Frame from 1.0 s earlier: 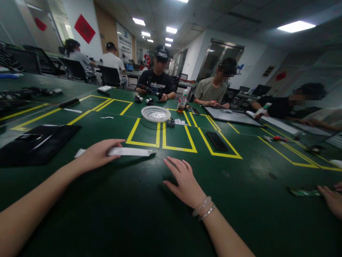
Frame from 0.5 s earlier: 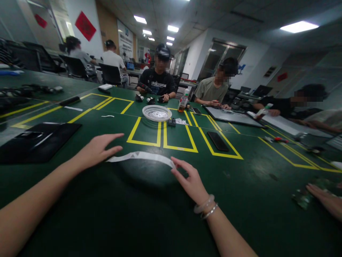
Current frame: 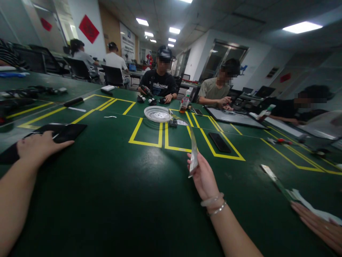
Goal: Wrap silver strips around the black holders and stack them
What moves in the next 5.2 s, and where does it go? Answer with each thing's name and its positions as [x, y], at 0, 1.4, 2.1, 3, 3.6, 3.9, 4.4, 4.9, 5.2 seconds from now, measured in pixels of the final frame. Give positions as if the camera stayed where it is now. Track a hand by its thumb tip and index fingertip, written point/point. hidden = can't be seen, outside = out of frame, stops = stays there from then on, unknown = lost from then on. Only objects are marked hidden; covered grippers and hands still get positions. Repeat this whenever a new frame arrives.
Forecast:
silver flat strip: [191, 136] [136, 177] [124, 162] [65, 139] [110, 145] [139, 172] [154, 139] [203, 146] [202, 143]
glossy black holder: hidden [150, 170] [136, 153] [45, 140] [48, 140] [48, 140] [48, 140] [49, 139] [84, 132]
right hand: [197, 154]/[194, 151] [170, 182]/[160, 177] [174, 175]/[165, 168] [167, 186]/[164, 171] [168, 183]/[163, 170] [165, 187]/[164, 184] [184, 161]/[182, 154] [200, 156]/[196, 155] [199, 157]/[197, 154]

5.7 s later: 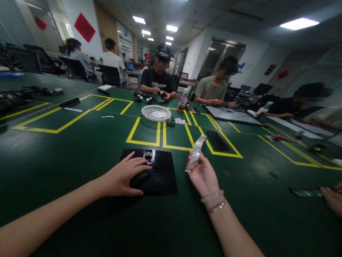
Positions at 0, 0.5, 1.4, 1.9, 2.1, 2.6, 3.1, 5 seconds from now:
silver flat strip: [201, 140] [168, 130] [129, 173] [77, 137] [49, 138] [54, 136] [83, 135] [200, 141]
glossy black holder: [149, 171] [145, 169] [139, 167] [69, 132] [30, 141] [32, 143] [32, 143] hidden
left hand: [140, 192]/[152, 169] [141, 183]/[146, 180] [137, 186]/[147, 162] [87, 137]/[79, 132] [67, 144]/[53, 152] [63, 137]/[49, 143] [88, 137]/[90, 128] unknown
right hand: [197, 153]/[197, 149] [169, 176]/[159, 168] [173, 170]/[166, 164] [172, 172]/[164, 167] [171, 173]/[163, 168] [171, 174]/[163, 169] [170, 175]/[161, 168] [195, 157]/[191, 155]

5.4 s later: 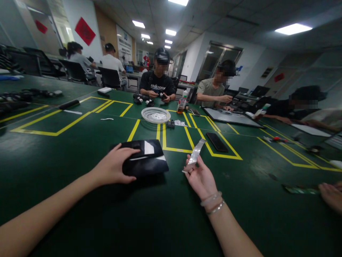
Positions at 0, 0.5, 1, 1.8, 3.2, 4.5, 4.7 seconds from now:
silver flat strip: [201, 143] [197, 137] [144, 182] [146, 181] [135, 181] [48, 142] [58, 147]
glossy black holder: [140, 158] [150, 174] [147, 173] [147, 173] [147, 173] [35, 146] [34, 147]
left hand: [134, 175]/[138, 150] [142, 195]/[153, 171] [142, 188]/[143, 183] [142, 186]/[143, 184] [143, 195]/[154, 169] [62, 140]/[52, 154] unknown
right hand: [195, 156]/[195, 153] [189, 159]/[189, 149] [170, 184]/[158, 180] [164, 188]/[155, 181] [166, 183]/[156, 177] [173, 177]/[169, 171] [173, 177]/[168, 171]

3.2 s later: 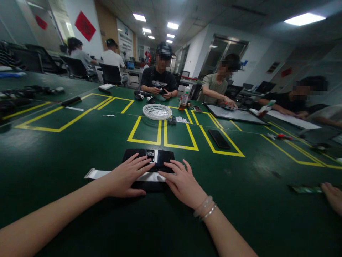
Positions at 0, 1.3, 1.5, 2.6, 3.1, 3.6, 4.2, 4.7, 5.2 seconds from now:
silver flat strip: [137, 176] [51, 138] [61, 142] [140, 182] [180, 126] [204, 141] [209, 145] [187, 125] [145, 175]
glossy black holder: [149, 169] [38, 141] [37, 142] [37, 142] [36, 142] [43, 139] [146, 169] [149, 169] [149, 169]
left hand: [145, 191]/[156, 165] [65, 136]/[56, 150] unknown
right hand: [168, 180]/[158, 173] [175, 173]/[170, 167] [175, 174]/[170, 167] [164, 187]/[156, 172] [196, 152]/[193, 152] [203, 158]/[198, 155] [202, 154]/[202, 149] [182, 161]/[177, 150] [173, 180]/[161, 177]

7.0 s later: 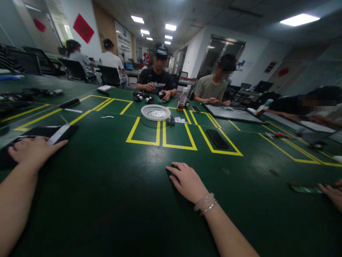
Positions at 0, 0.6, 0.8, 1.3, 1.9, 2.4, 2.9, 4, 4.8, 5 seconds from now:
silver flat strip: [51, 141] [63, 140] [67, 139] [138, 171] [187, 131] [197, 141] [196, 141] [146, 177] [122, 156] [97, 141]
glossy black holder: [35, 144] [36, 144] [36, 144] [36, 144] [37, 144] [54, 139] [144, 167] [147, 170] [132, 149] [102, 132]
right hand: [172, 176]/[167, 168] [172, 176]/[166, 168] [172, 176]/[166, 167] [159, 188]/[162, 179] [195, 150]/[193, 148] [197, 153]/[193, 151] [196, 152]/[195, 149] [168, 184]/[163, 181] [176, 167]/[170, 164] [173, 170]/[169, 168]

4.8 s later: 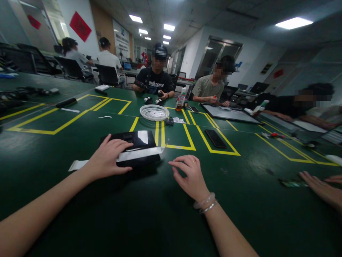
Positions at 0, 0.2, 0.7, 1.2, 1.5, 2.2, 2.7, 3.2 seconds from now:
silver flat strip: [121, 157] [94, 141] [48, 139] [54, 141] [66, 140] [137, 170] [183, 128] [199, 142]
glossy black holder: [131, 150] [100, 133] [41, 137] [39, 142] [37, 145] [37, 145] [37, 145] hidden
left hand: [131, 166]/[132, 146] [109, 146]/[104, 130] [67, 136]/[46, 138] [70, 140]/[53, 150] [76, 141]/[73, 139] [132, 173]/[141, 166] [85, 143]/[72, 136] unknown
right hand: [175, 168]/[169, 164] [172, 170]/[168, 168] [170, 173]/[176, 180] [170, 173]/[176, 181] [170, 172]/[173, 177] [164, 183]/[164, 179] [197, 150]/[193, 147] [198, 152]/[194, 150]

